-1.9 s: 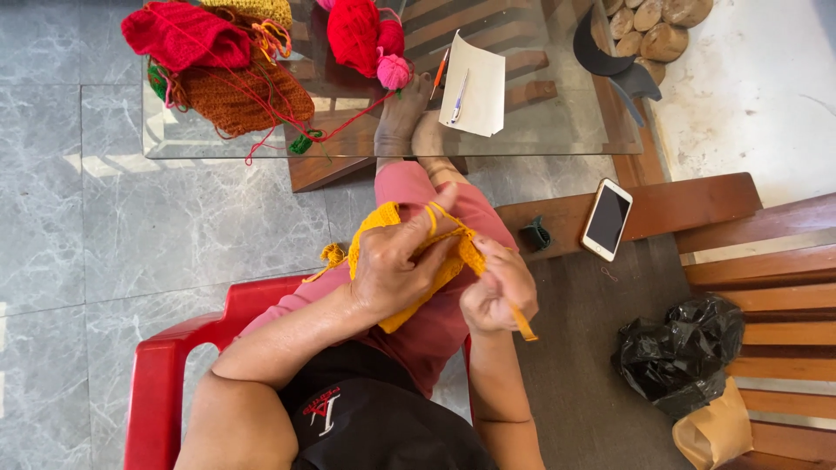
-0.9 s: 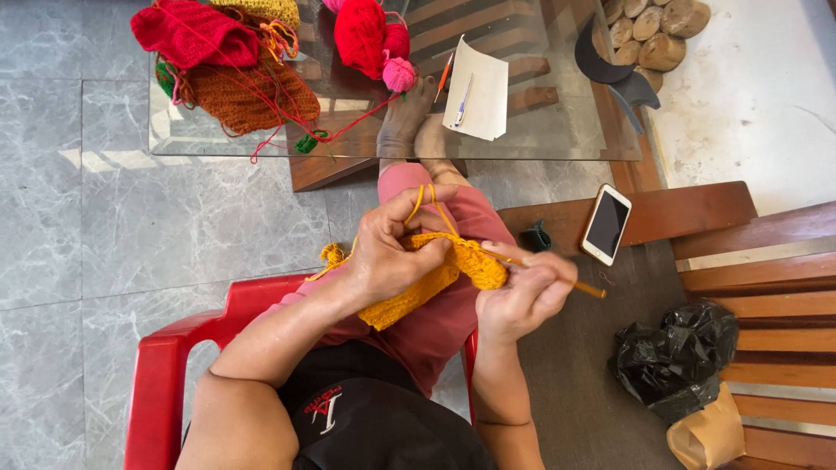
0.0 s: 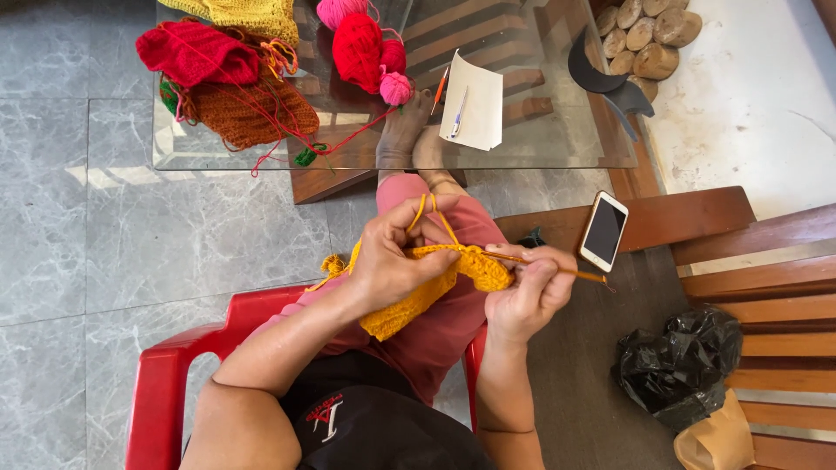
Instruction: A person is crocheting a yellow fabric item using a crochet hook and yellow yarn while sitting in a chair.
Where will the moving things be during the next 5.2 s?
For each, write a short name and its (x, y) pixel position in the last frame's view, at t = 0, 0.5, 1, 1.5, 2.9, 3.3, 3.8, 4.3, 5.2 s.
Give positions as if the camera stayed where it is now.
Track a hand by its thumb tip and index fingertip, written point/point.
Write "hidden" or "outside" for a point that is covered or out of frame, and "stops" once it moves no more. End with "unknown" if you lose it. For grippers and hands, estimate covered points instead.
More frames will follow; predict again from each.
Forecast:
yellow crocheted fabric: (418, 294) (421, 299) (419, 293) (417, 292) (412, 300) (414, 302) (413, 300) (424, 267) (416, 294)
orange crochet hook: (536, 264) (482, 271) (501, 279) (504, 279) (535, 274) (520, 257) (527, 261) (513, 286) (508, 277)
left hand: (461, 256)/(456, 196) (468, 254)/(426, 170) (457, 247)/(406, 163) (455, 246)/(397, 159) (457, 263)/(439, 171) (468, 267)/(455, 187) (467, 259)/(463, 189) (465, 269)/(460, 201) (461, 251)/(427, 166)
right hand: (555, 263)/(531, 263) (472, 278)/(479, 264) (483, 274)/(480, 255) (499, 286)/(488, 263) (559, 282)/(535, 274) (551, 255)/(529, 254) (556, 258)/(535, 258) (509, 295)/(487, 264) (516, 294)/(504, 271)

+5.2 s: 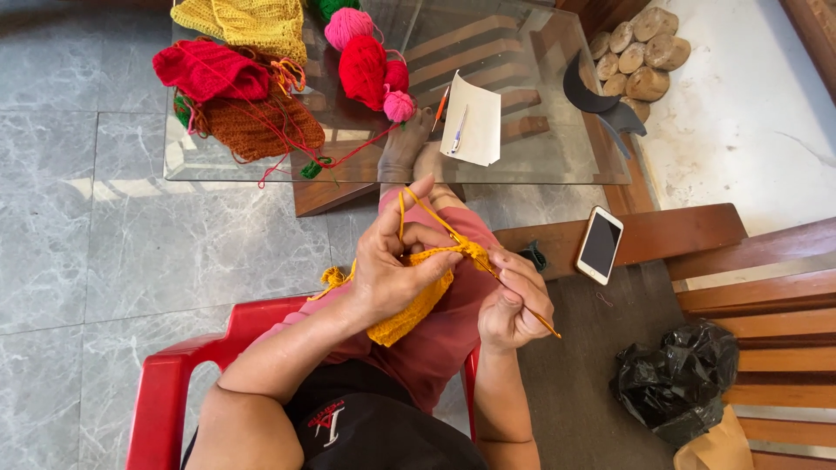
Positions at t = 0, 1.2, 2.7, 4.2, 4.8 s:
yellow crocheted fabric: (418, 300) (418, 303) (435, 274) (417, 306) (412, 313)
orange crochet hook: (507, 285) (522, 312) (503, 262) (526, 307) (504, 272)
left hand: (462, 259)/(430, 177) (468, 266)/(446, 177) (472, 288)/(482, 205) (467, 272)/(472, 208) (478, 284)/(485, 214)
right hand: (515, 301)/(504, 279) (534, 329)/(527, 308) (535, 255)/(515, 254) (533, 315)/(520, 300) (524, 272)/(503, 271)

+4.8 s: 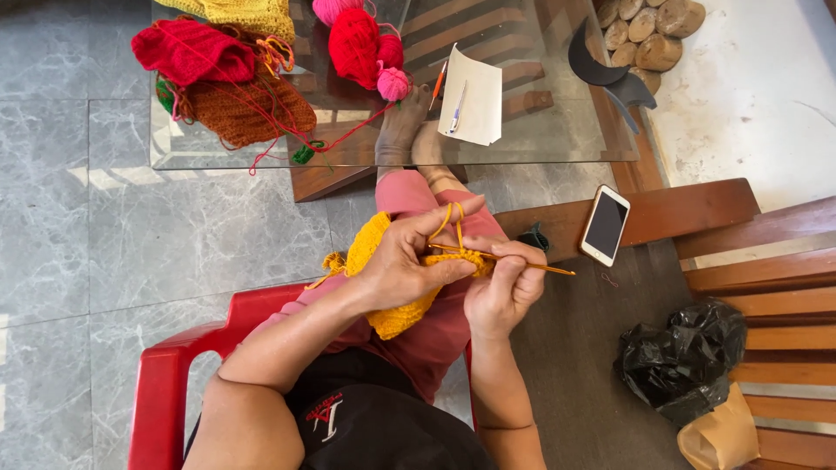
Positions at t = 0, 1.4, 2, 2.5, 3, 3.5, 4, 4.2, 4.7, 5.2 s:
orange crochet hook: (503, 258) (512, 267) (529, 289) (518, 295) (530, 299) (524, 304) (528, 305) (523, 312) (532, 304) (536, 299)
left hand: (476, 272)/(482, 199) (468, 259)/(458, 183) (451, 256)/(454, 193) (448, 247)/(448, 194) (459, 271)/(469, 206) (436, 275)/(466, 227) (445, 280)/(468, 211) (433, 277)/(471, 219) (458, 284)/(469, 198) (443, 279)/(470, 219)
right hand: (524, 258)/(502, 257) (523, 275)/(502, 257) (545, 297)/(526, 283) (523, 307)/(513, 288) (541, 310)/(523, 295) (534, 321)/(515, 302) (533, 321)/(521, 300) (536, 330)/(513, 311) (537, 318)/(520, 297) (556, 315)/(531, 298)

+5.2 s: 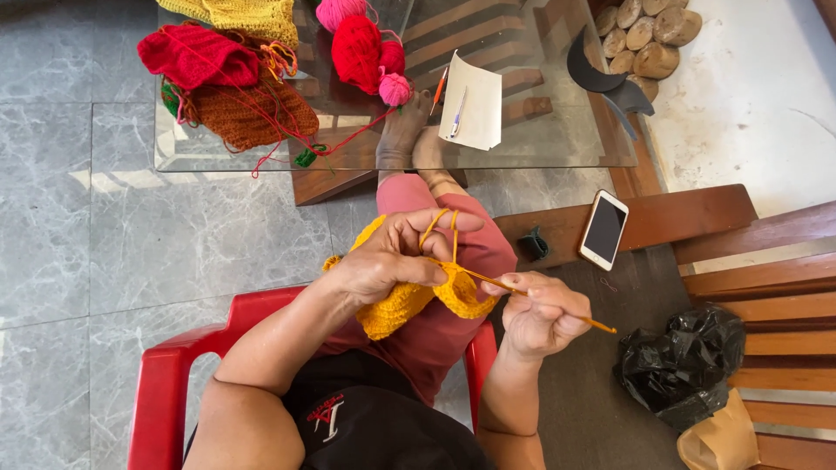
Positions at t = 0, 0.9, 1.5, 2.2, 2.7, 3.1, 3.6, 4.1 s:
yellow crocheted fabric: (410, 295) (432, 290) (439, 281) (424, 297) (418, 294) (415, 293) (427, 275) (411, 291)
orange crochet hook: (536, 299) (533, 257) (539, 265) (532, 270) (543, 277) (541, 274) (525, 286) (493, 289)
left hand: (445, 278)/(471, 219) (442, 232)/(452, 225) (471, 318)/(465, 173) (479, 277)/(459, 172) (461, 275)/(446, 173) (455, 277)/(447, 173) (448, 264)/(452, 191) (458, 265)/(437, 176)
right hand: (555, 315)/(531, 299) (562, 254)/(542, 258) (571, 263)/(549, 261) (556, 281)/(544, 272) (566, 281)/(543, 272) (564, 278)/(542, 272) (530, 285)/(518, 279) (477, 287)/(476, 269)

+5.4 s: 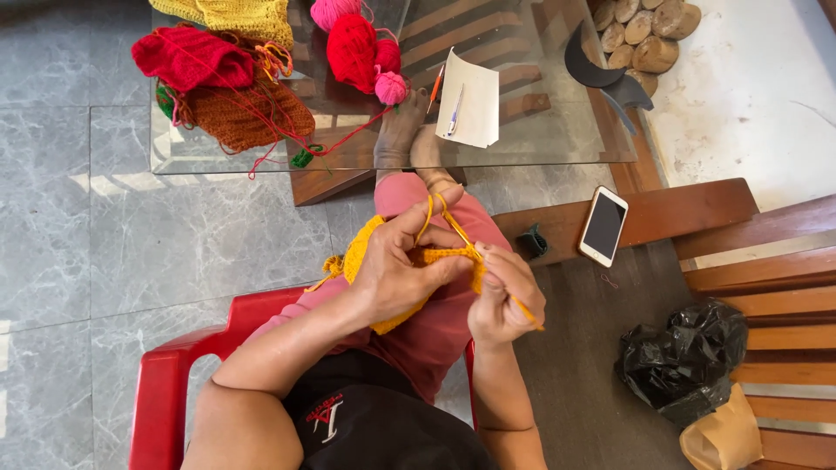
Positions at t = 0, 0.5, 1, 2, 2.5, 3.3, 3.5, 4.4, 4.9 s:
orange crochet hook: (494, 272) (518, 272) (530, 293) (538, 269) (528, 264) (520, 262) (528, 260) (532, 294) (505, 263)
left hand: (472, 267)/(462, 195) (454, 256)/(446, 181) (448, 259)/(453, 211) (402, 223)/(390, 250) (463, 262)/(434, 168) (457, 250)/(436, 178) (454, 249)/(436, 178) (448, 251)/(442, 181) (472, 265)/(456, 188)
right hand: (488, 274)/(486, 262) (523, 278)/(503, 260) (542, 300)/(522, 285) (555, 273)/(533, 269) (555, 270)/(528, 262) (542, 275)/(518, 262) (554, 267)/(530, 259) (534, 306)/(520, 290) (517, 270)/(499, 258)

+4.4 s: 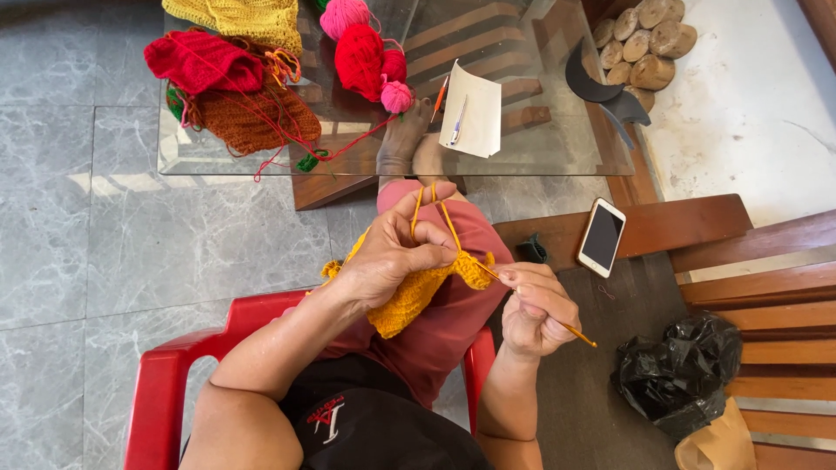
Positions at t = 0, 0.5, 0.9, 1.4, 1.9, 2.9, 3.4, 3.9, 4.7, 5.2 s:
orange crochet hook: (533, 302) (507, 270) (483, 267) (518, 286) (520, 306) (533, 296) (519, 271) (534, 268) (527, 281) (530, 291)
left hand: (452, 257)/(446, 189) (475, 271)/(461, 196) (477, 260)/(455, 187) (448, 247)/(437, 185) (452, 256)/(443, 192) (436, 284)/(468, 231) (468, 273)/(470, 208) (439, 293)/(431, 159) (466, 287)/(436, 168) (453, 276)/(424, 165)
right hand: (535, 313)/(521, 297) (519, 277)/(501, 265) (474, 281)/(477, 267) (528, 293)/(515, 278) (526, 313)/(516, 297) (561, 303)/(536, 296) (542, 274)/(520, 267) (564, 268)/(543, 268) (554, 285)/(533, 276) (554, 291)/(534, 288)

